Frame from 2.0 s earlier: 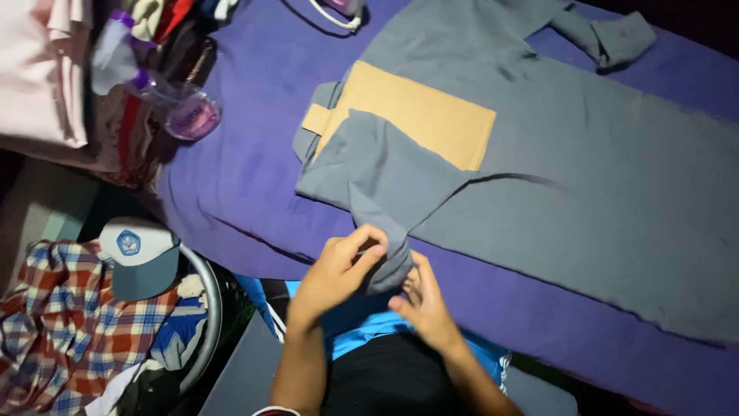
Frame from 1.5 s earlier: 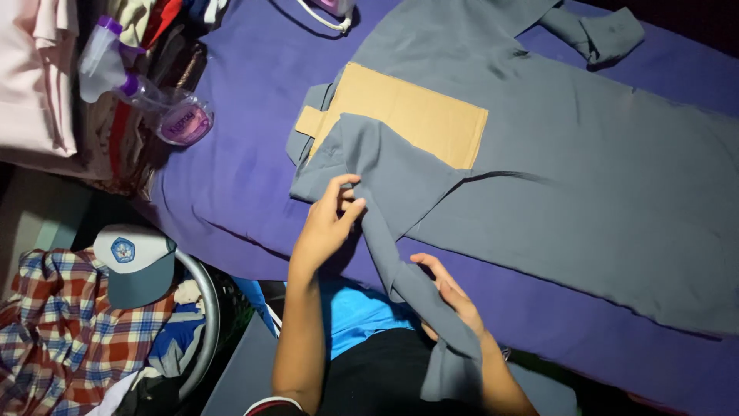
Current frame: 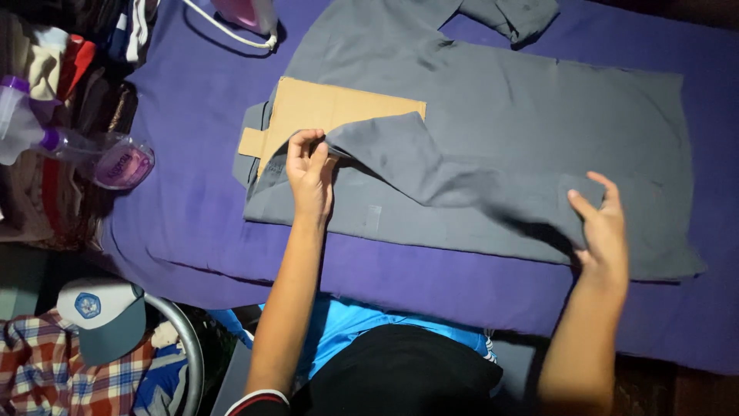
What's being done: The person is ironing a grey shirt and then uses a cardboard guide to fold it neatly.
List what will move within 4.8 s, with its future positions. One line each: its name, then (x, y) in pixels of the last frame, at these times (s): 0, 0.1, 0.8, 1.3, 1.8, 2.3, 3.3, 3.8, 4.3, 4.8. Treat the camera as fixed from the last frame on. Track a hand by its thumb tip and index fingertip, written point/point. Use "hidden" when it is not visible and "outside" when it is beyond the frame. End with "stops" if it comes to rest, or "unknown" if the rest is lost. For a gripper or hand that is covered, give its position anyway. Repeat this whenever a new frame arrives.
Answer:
left hand: (323, 145)/(314, 133) (326, 147)/(313, 134) (321, 154)/(319, 127) (320, 156)/(319, 122) (320, 149)/(320, 119) (308, 197)/(308, 174) (305, 195)/(308, 181) (311, 220)/(315, 209) (349, 180)/(341, 149) (351, 188)/(341, 156)
right hand: (573, 190)/(592, 171) (568, 196)/(587, 176) (584, 234)/(592, 195) (637, 173)/(628, 166) (622, 152)/(587, 161) (625, 201)/(638, 192) (660, 190)/(678, 181) (647, 245)/(668, 241) (617, 246)/(664, 226) (615, 252)/(662, 235)

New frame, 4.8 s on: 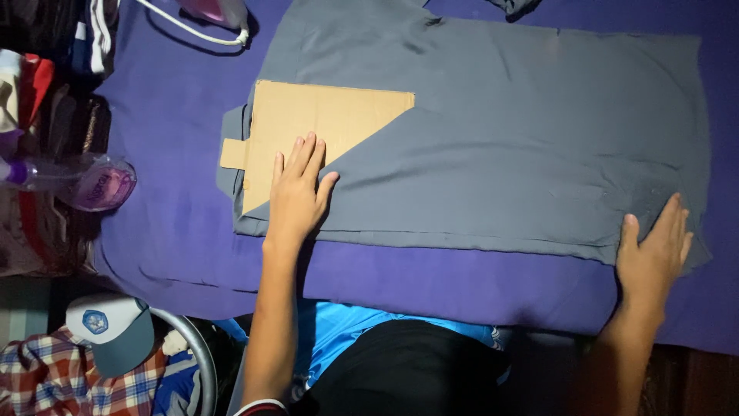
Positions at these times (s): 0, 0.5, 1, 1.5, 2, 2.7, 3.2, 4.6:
left hand: (335, 175)/(320, 142) (335, 177)/(321, 143) (385, 243)/(392, 213) (383, 242)/(393, 232) (380, 240)/(382, 232) (377, 246)/(380, 239) (371, 252)/(387, 233) (429, 228)/(440, 188)
right hand: (627, 217)/(680, 196) (632, 222)/(689, 199) (688, 256)/(717, 251) (679, 249)/(687, 247) (700, 257)/(698, 254) (705, 246)/(696, 253) (700, 256)/(696, 259) (566, 209)/(585, 174)

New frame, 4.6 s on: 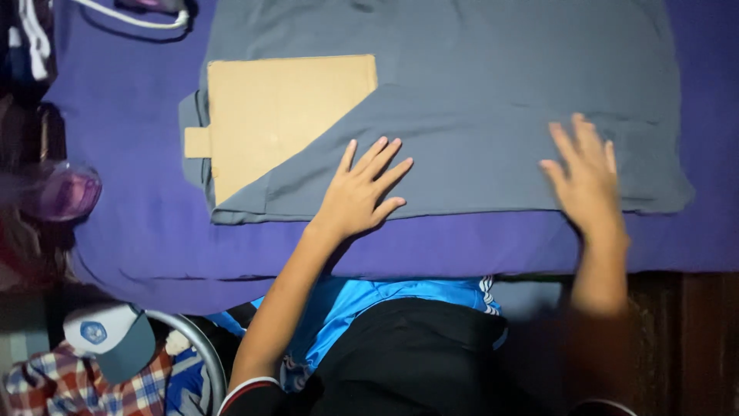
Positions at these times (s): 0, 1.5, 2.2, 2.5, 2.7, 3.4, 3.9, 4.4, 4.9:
grey long-sleeved shirt: (441, 102) (441, 102) (440, 135) (441, 137) (436, 131) (418, 129) (423, 135) (434, 119) (438, 114)
left hand: (402, 200)/(407, 158) outside (249, 97)/(229, 91) (270, 142)/(258, 133) (260, 121)/(255, 123) (266, 42)/(262, 23) (263, 42)/(263, 21) (249, 66)/(219, 65) (233, 68)/(218, 80)
right hand: (537, 165)/(553, 127) outside (620, 100)/(615, 88) (621, 122)/(608, 109) (640, 113)/(616, 97) (575, 38)/(583, 30) (668, 44)/(697, 43) (657, 67)/(682, 63) (669, 84)/(679, 67)

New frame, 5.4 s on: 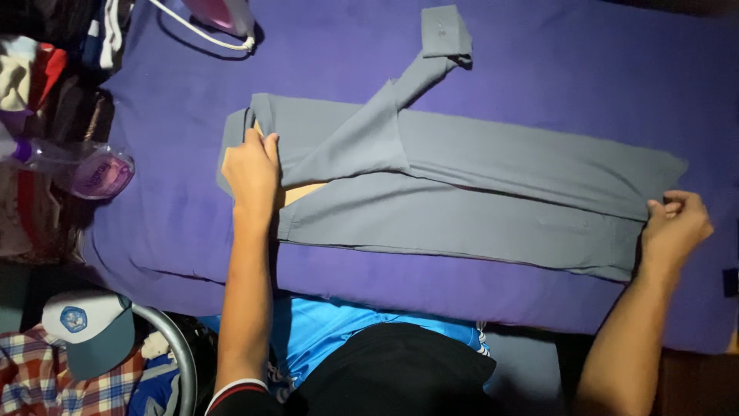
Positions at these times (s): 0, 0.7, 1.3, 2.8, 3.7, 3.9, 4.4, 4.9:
grey long-sleeved shirt: (450, 187) (451, 184) (441, 185) stops
left hand: (274, 134)/(260, 145) (343, 178)/(308, 135) (313, 188)/(326, 158) (311, 213)/(316, 205) (308, 210)/(311, 206) (306, 211)/(310, 206) (309, 212)/(320, 201) (308, 211)/(321, 194)
right hand: (653, 210)/(665, 204) (375, 113)/(383, 110) (428, 170)/(429, 136) (569, 349)/(571, 327) (503, 285)/(511, 259) (549, 296)/(547, 280) (574, 271)/(570, 266) (572, 288)/(569, 267)

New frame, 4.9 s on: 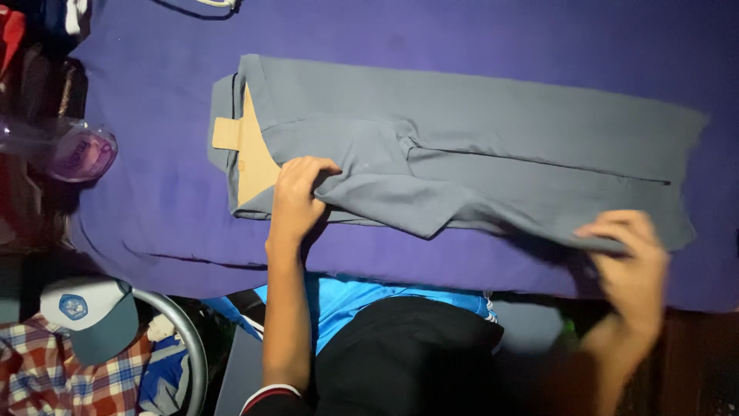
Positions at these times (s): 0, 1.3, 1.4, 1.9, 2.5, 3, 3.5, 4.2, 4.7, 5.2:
grey long-sleeved shirt: (450, 155) (466, 172) (471, 175) (454, 182) (456, 177) (451, 175) (448, 171) (459, 161) stops
left hand: (318, 189)/(332, 170) (331, 201)/(322, 177) (330, 200)/(326, 173) (342, 125)/(337, 114) (346, 88)/(335, 83) (340, 83)/(330, 79) (437, 150)/(441, 119) (431, 155)/(429, 106) (408, 145)/(392, 98) (396, 143)/(381, 101)
right hand: (597, 254)/(594, 232) (709, 231)/(694, 231) (689, 216)/(681, 223) (647, 161)/(631, 149) (653, 159)/(661, 143) (655, 152)/(671, 136) (660, 146)/(675, 131) (552, 125)/(581, 91) (642, 127)/(661, 104) (504, 227)/(510, 186)

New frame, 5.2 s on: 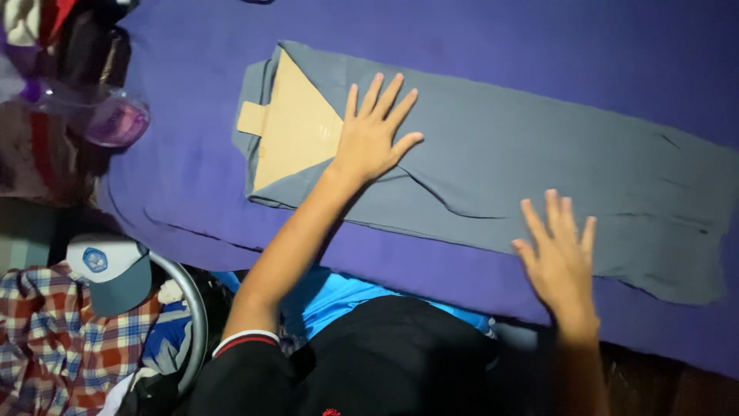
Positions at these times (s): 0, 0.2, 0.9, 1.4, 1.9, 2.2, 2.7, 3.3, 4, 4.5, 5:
left hand: (421, 137)/(413, 91) (417, 134)/(410, 92) (293, 190)/(284, 187) (287, 201)/(272, 179) (257, 196)/(256, 191) (256, 195)/(258, 187) (375, 147)/(381, 107) (356, 71)/(350, 39) (390, 65)/(378, 35) (378, 69)/(377, 33) (289, 46)/(288, 14)
right hand: (517, 242)/(532, 202) (585, 251)/(606, 214) (639, 232)/(645, 222) (419, 194)/(418, 149) (415, 207)/(407, 170) (429, 187)/(421, 173) (372, 167)/(377, 126) (375, 171)/(378, 124) outside outside outside

